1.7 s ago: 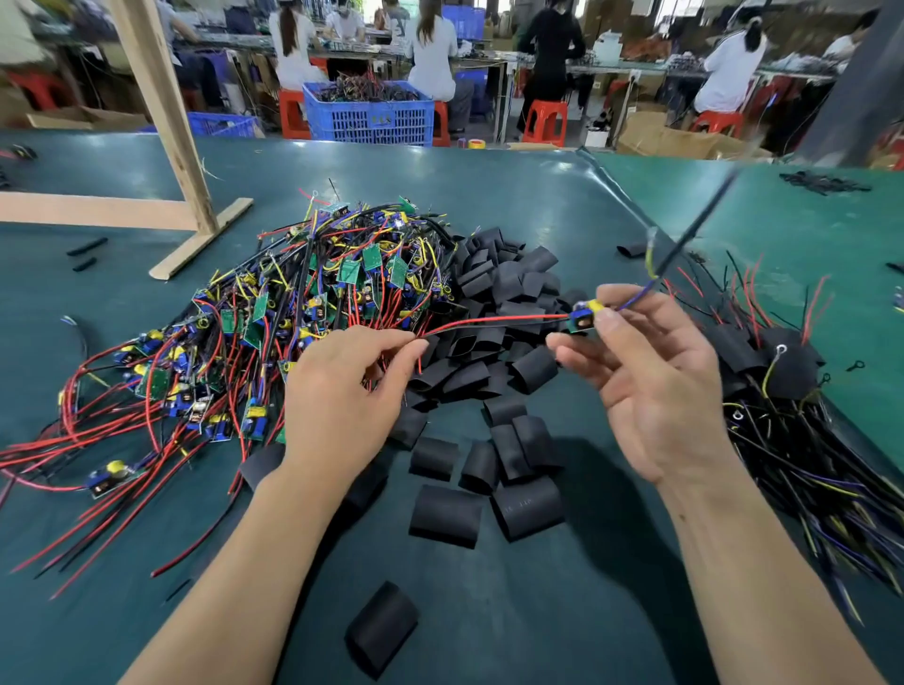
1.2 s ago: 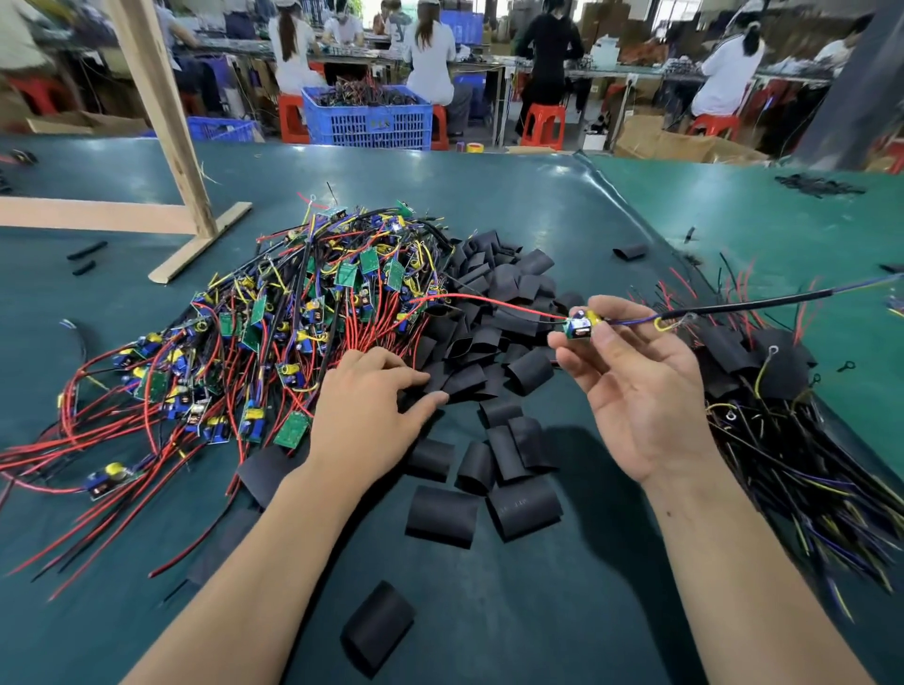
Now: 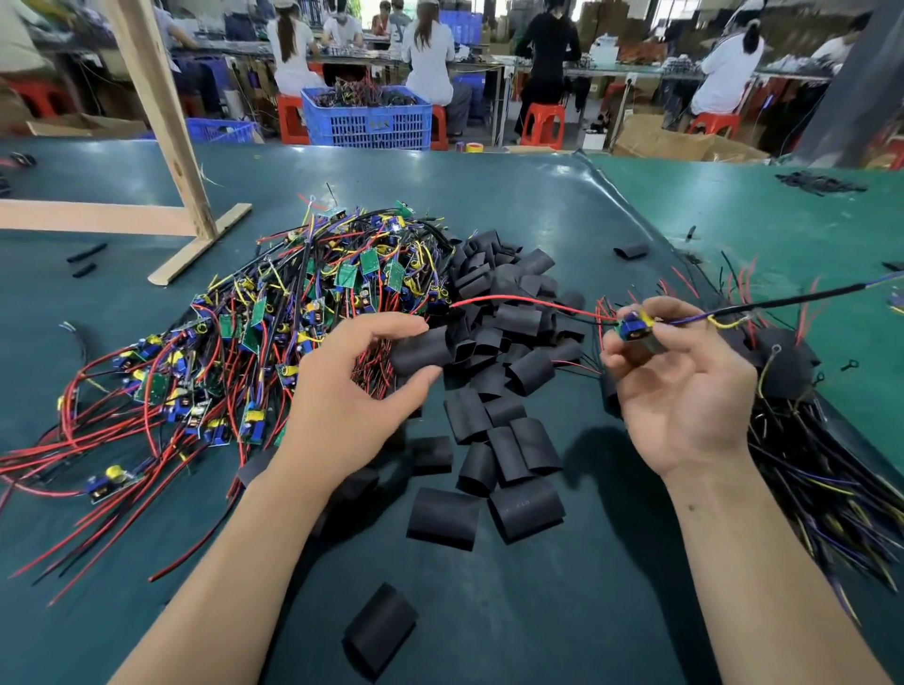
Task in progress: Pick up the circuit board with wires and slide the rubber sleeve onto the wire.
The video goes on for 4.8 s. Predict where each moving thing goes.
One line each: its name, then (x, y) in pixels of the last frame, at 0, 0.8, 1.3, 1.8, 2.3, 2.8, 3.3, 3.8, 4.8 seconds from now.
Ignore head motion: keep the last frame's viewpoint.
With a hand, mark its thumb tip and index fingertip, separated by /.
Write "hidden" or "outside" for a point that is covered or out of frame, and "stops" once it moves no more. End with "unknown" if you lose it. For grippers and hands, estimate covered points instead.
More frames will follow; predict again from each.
circuit board with wires: (634, 325) (579, 344) (536, 363) (560, 349) (586, 342) (613, 338) (623, 333) (588, 345) (582, 348)
black rubber sleeve: (421, 350) (410, 394) (382, 361) (403, 367) (392, 367) (393, 375) (403, 389) (392, 377) (403, 386)
left hand: (434, 368)/(422, 322) (456, 393)/(466, 391) (437, 332)/(450, 345) (453, 353)/(460, 357) (435, 338)/(448, 359) (430, 350)/(420, 376) (444, 376)/(394, 412) (424, 362)/(385, 389) (433, 387)/(391, 391)
right hand: (646, 321)/(645, 310) (541, 354)/(554, 317) (504, 371)/(508, 341) (513, 349)/(517, 325) (532, 344)/(545, 330) (556, 333)/(566, 331) (566, 324)/(573, 323) (533, 339)/(541, 340) (521, 352)/(530, 350)

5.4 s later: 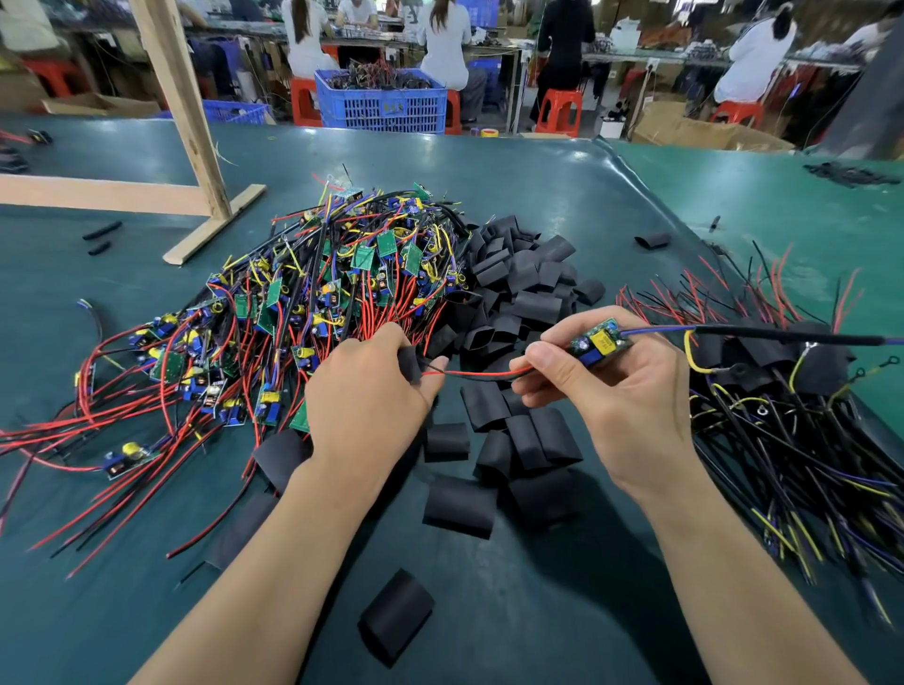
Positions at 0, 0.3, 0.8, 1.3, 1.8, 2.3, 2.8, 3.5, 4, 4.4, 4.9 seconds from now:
circuit board with wires: (597, 342) (583, 345) (552, 349) (506, 364) (506, 351) (503, 360) (503, 363) (499, 372) (491, 376) (501, 369) (505, 357)
black rubber sleeve: (410, 364) (434, 375) (485, 385) (477, 376) (481, 371) (475, 371) (468, 370) (479, 379) (480, 380) (496, 371) (501, 359)
left hand: (441, 357)/(401, 369) (467, 379)/(424, 374) (507, 404)/(505, 348) (476, 388)/(474, 374) (486, 389)/(489, 327) (478, 388)/(499, 318) (472, 387)/(485, 313) (480, 399)/(504, 325) (489, 402)/(503, 323) (505, 396)/(492, 309) (494, 379)/(493, 334)
right hand: (535, 348)/(546, 349) (524, 348)/(537, 351) (562, 324)/(530, 330) (509, 350)/(513, 352) (517, 363)/(507, 336) (517, 371)/(505, 354) (518, 381)/(506, 353) (501, 392)/(497, 363) (525, 345)/(479, 340) (529, 330)/(495, 302) (564, 315)/(514, 279)

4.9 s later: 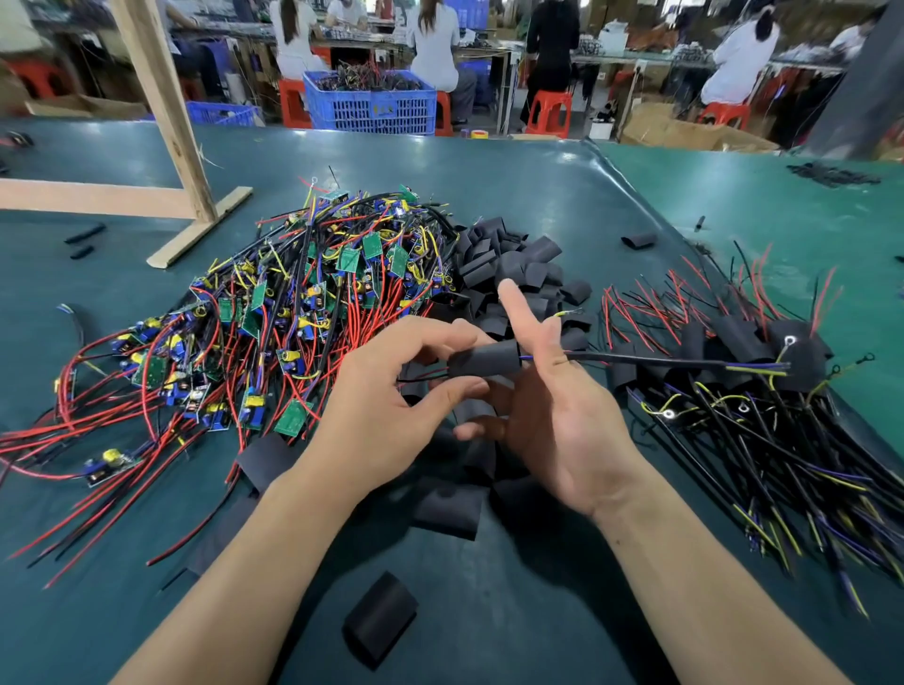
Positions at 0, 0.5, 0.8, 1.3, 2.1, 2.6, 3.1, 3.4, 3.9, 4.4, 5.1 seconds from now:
circuit board with wires: (487, 359) (496, 365) (495, 365) (492, 361) (474, 343) (689, 288) hidden hidden hidden hidden hidden
black rubber sleeve: (483, 360) (491, 365) (491, 366) (488, 362) (468, 343) (687, 286) hidden hidden hidden hidden hidden
left hand: (477, 380)/(475, 336) (486, 388)/(476, 332) (484, 387)/(466, 311) (478, 389)/(470, 323) (458, 365)/(452, 327) (432, 335)/(434, 308) (441, 352)/(443, 335) (387, 369)/(373, 344) (379, 360)/(374, 362) (340, 302)/(344, 311) (440, 341)/(424, 426)
right hand: (544, 316)/(496, 280) (552, 320)/(486, 309) (554, 319)/(488, 308) (544, 322)/(479, 314) (513, 396)/(483, 367) (704, 291)/(665, 310) (693, 322)/(681, 317) (621, 318)/(595, 331) (571, 321)/(545, 352) (552, 332)/(530, 360) (508, 350)/(496, 332)

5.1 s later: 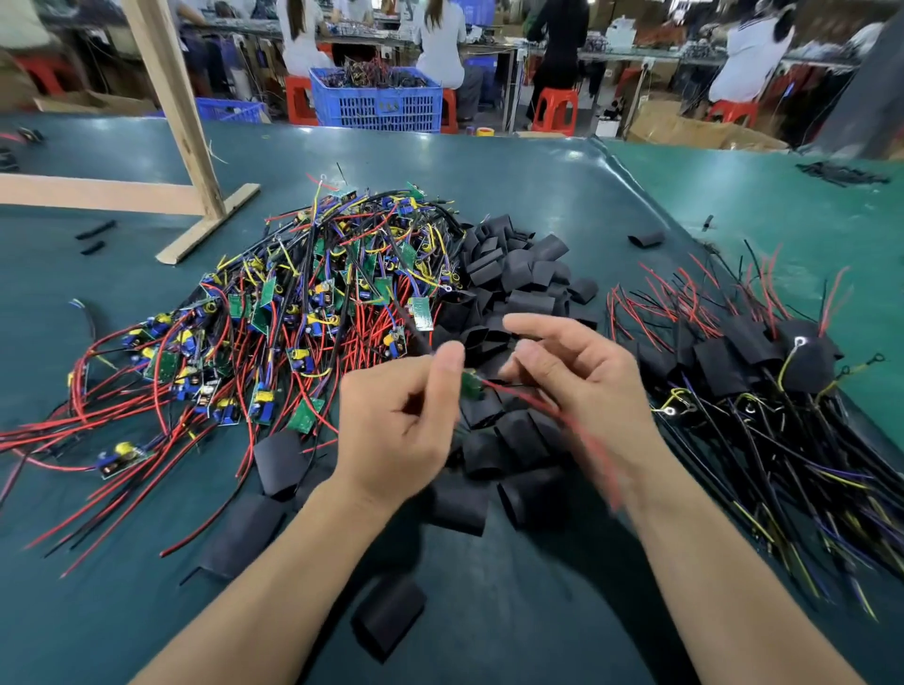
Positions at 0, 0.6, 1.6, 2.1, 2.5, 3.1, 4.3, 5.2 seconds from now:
circuit board with wires: (470, 383) (427, 352) (472, 348) (495, 355) (644, 288) (618, 296) (656, 291) (590, 310)
black rubber sleeve: hidden hidden hidden hidden hidden (456, 425) (437, 337) (446, 341)
left hand: (450, 339)/(433, 423) (433, 329)/(467, 332) (463, 336)/(481, 379) (475, 350)/(492, 387) (404, 313)/(414, 331) (492, 427)/(484, 410) (449, 348)/(423, 310) (457, 362)/(438, 316)
right hand: (516, 349)/(505, 331) (526, 342)/(512, 338) (503, 366)/(486, 349) (512, 348)/(493, 336) (659, 288)/(646, 279) (635, 291)/(623, 282) (667, 291)/(659, 274) (599, 309)/(590, 296)

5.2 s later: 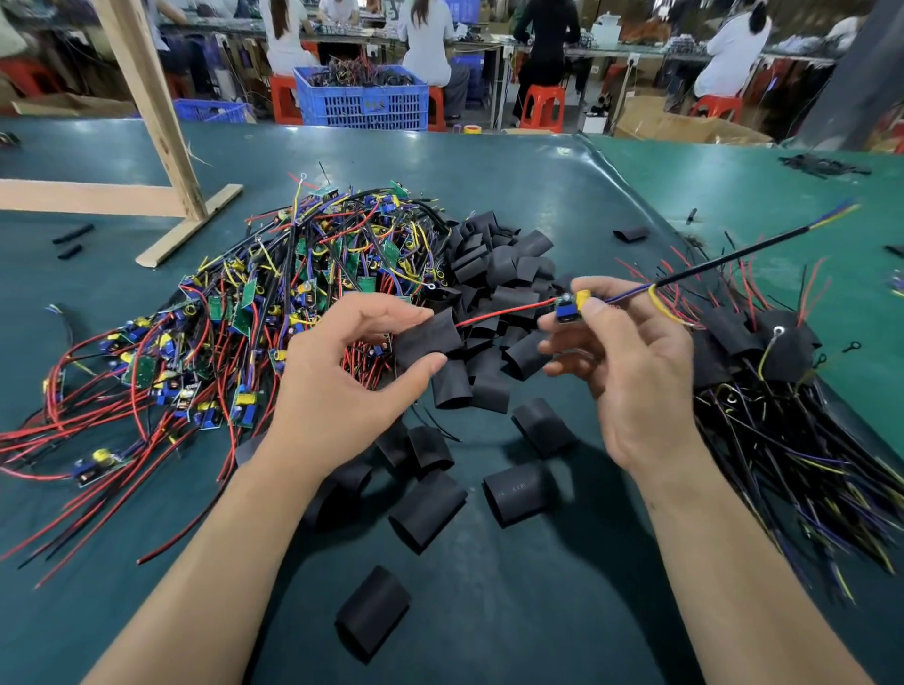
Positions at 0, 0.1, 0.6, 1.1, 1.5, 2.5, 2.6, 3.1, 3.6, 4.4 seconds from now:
circuit board with wires: (571, 305) (538, 321) (491, 340) (492, 344) (490, 350) (457, 353) (457, 352) (480, 340) (725, 282) hidden
black rubber sleeve: (427, 339) (439, 350) (450, 357) (456, 357) (457, 357) (450, 354) (450, 354) (477, 340) (723, 281) hidden
left hand: (439, 360)/(418, 314) (448, 370)/(434, 321) (458, 378)/(449, 329) (464, 373)/(452, 329) (463, 375)/(449, 328) (457, 374)/(441, 323) (456, 373)/(440, 322) (430, 326)/(403, 313) (445, 348)/(448, 357) (429, 371)/(420, 369)
right hand: (580, 304)/(570, 290) (548, 315)/(536, 303) (505, 339)/(497, 320) (497, 358)/(485, 331) (506, 345)/(508, 336) (527, 333)/(516, 324) (527, 333)/(516, 325) (495, 360)/(490, 369) (716, 287)/(699, 309) (573, 311)/(577, 317)

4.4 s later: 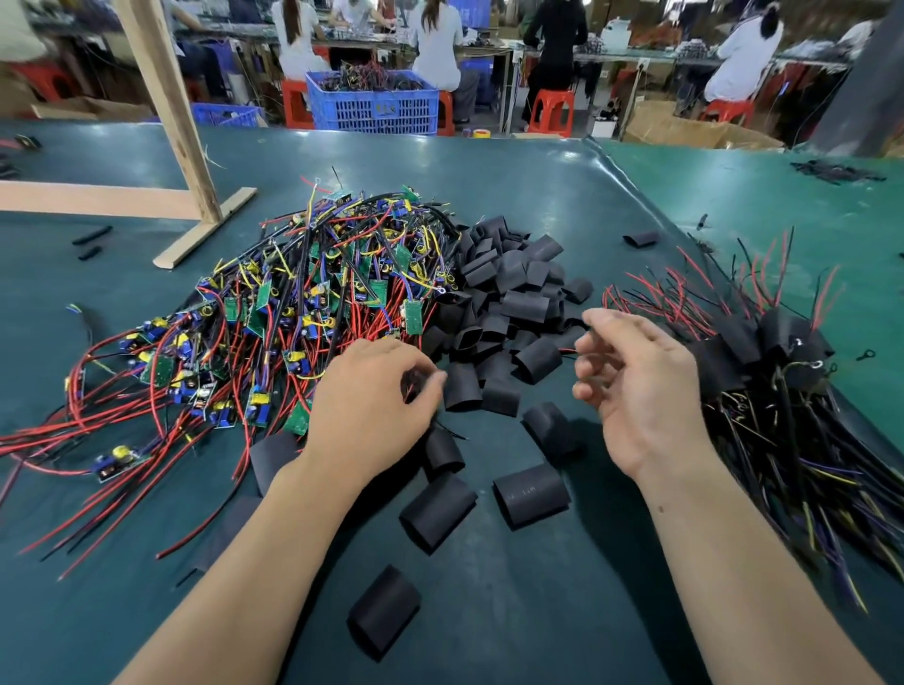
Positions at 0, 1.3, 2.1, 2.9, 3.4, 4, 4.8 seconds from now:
circuit board with wires: (412, 316) (545, 350) (643, 297) (646, 297) (558, 332) (513, 361) (510, 358)
black rubber sleeve: (531, 496) (531, 496) (516, 458) (435, 350) (456, 365) (468, 373) (470, 371)
left hand: (440, 373)/(431, 371) (476, 360)/(484, 344) (521, 478)/(517, 441) (437, 362)/(433, 326) (461, 379)/(448, 340) (469, 387)/(456, 347) (476, 383)/(464, 344)
right hand: (585, 316)/(588, 321) (543, 329)/(536, 315) (677, 276)/(651, 275) (667, 275)/(654, 272) (579, 311)/(560, 302) (527, 334)/(528, 337) (525, 357)/(520, 343)

